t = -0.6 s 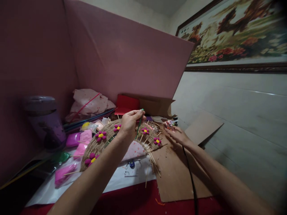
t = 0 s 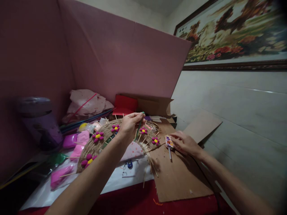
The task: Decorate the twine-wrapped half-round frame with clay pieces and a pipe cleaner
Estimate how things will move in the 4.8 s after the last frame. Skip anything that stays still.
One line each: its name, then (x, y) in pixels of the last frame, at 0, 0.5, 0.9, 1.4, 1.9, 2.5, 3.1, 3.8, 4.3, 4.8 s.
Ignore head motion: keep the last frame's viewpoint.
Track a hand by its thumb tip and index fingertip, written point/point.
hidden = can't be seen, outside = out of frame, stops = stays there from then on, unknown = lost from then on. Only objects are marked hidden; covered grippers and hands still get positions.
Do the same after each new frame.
floral-patterned glue gun: (171, 142) (179, 144) stops
green pipe cleaner: (139, 124) (152, 121) (152, 127) (151, 127) stops
left hand: (146, 113)/(145, 116) (154, 116)/(153, 119) (157, 118)/(155, 120) (155, 120)/(153, 122) (154, 120)/(152, 122) (154, 122)/(153, 123) (155, 122)/(153, 123) (155, 122)/(154, 123) (157, 123)/(155, 124) (159, 121)/(157, 123)
right hand: (172, 139)/(169, 137) (143, 137)/(144, 137) (150, 138)/(151, 139) (151, 134)/(152, 136) (150, 133)/(151, 136) (154, 132)/(152, 134) (155, 141)/(153, 142) (154, 141)/(152, 141) (154, 142)/(152, 142) (155, 140)/(152, 138)

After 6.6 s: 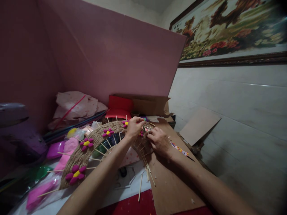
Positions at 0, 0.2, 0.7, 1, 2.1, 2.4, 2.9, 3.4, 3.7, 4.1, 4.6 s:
green pipe cleaner: (146, 128) (145, 128) (143, 127) (142, 126) (145, 132) (145, 133) (144, 132) (144, 133) (143, 132) (137, 129) (136, 130)
left hand: (146, 121)/(145, 121) (144, 122)/(145, 121) (142, 122)/(144, 122) (141, 122)/(142, 123) (138, 122)/(140, 122) (136, 122)/(139, 122) (134, 119)/(137, 120) (131, 124)/(133, 124) (131, 127)/(132, 128) (131, 131)/(131, 132) (130, 133)/(129, 134)
right hand: (148, 139)/(146, 138) (150, 138)/(146, 136) (148, 136)/(144, 133) (146, 135)/(141, 130) (141, 121)/(139, 126) (137, 118)/(137, 121) (137, 119)/(136, 121) (144, 132)/(139, 130) (144, 131)/(139, 129) (144, 131)/(138, 128) (141, 132)/(136, 129)

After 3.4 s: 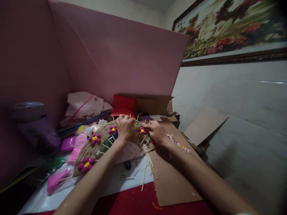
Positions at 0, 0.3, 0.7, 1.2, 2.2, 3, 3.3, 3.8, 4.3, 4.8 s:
green pipe cleaner: (147, 130) (146, 129) (141, 126) (139, 127) (136, 128) stops
left hand: (134, 121)/(136, 122) (134, 125)/(136, 126) (134, 128)/(135, 129) (134, 130)/(133, 131) (133, 130)/(132, 131) (132, 129)/(132, 130) (131, 129)/(131, 130) (129, 129)/(130, 131) (131, 130)/(129, 132) (132, 130)/(131, 130)
right hand: (147, 129)/(142, 127) (147, 129)/(142, 127) (147, 129)/(141, 126) (144, 129)/(139, 126) (141, 130)/(137, 129) (141, 134)/(134, 131) (140, 134)/(133, 130) (138, 134)/(134, 130) stops

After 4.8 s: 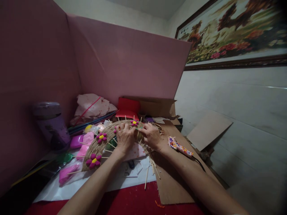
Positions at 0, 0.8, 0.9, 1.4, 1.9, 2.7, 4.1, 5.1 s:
green pipe cleaner: (139, 128) (139, 129) (139, 129) (139, 129) (139, 129) (145, 127) stops
right hand: (140, 134)/(137, 131) (139, 133)/(135, 128) (139, 133)/(134, 129) (143, 134)/(137, 131) (143, 132)/(139, 130) (150, 130)/(144, 128) (153, 131)/(146, 129) (157, 135)/(151, 133)

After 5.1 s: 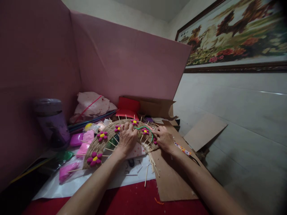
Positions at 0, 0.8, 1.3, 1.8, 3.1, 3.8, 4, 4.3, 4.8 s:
right hand: (157, 134)/(151, 133) (157, 140)/(151, 140) (157, 143)/(151, 143) (156, 143)/(150, 142) (159, 138)/(156, 131) (154, 142)/(151, 134) (154, 142)/(150, 134) (156, 135)/(155, 130) (140, 145)/(138, 146)

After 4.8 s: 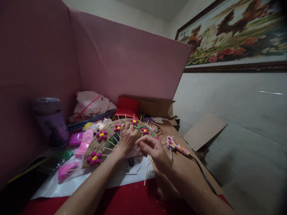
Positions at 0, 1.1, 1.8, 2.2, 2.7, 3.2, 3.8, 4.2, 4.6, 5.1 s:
left hand: (138, 132)/(136, 134) (138, 132)/(137, 133) (147, 139)/(144, 142) (138, 135)/(137, 141) (155, 159)/(149, 166) (155, 161)/(152, 165) (154, 161)/(153, 164) (146, 144)/(148, 147) (138, 127)/(138, 129) (139, 127)/(138, 129)
right hand: (140, 144)/(137, 145) (146, 136)/(146, 140) (154, 134)/(144, 137) (158, 134)/(149, 134) (158, 134)/(152, 136) (156, 136)/(150, 137) (154, 137)/(148, 139) (155, 137)/(150, 138) (159, 133)/(154, 135) (158, 133)/(153, 136)

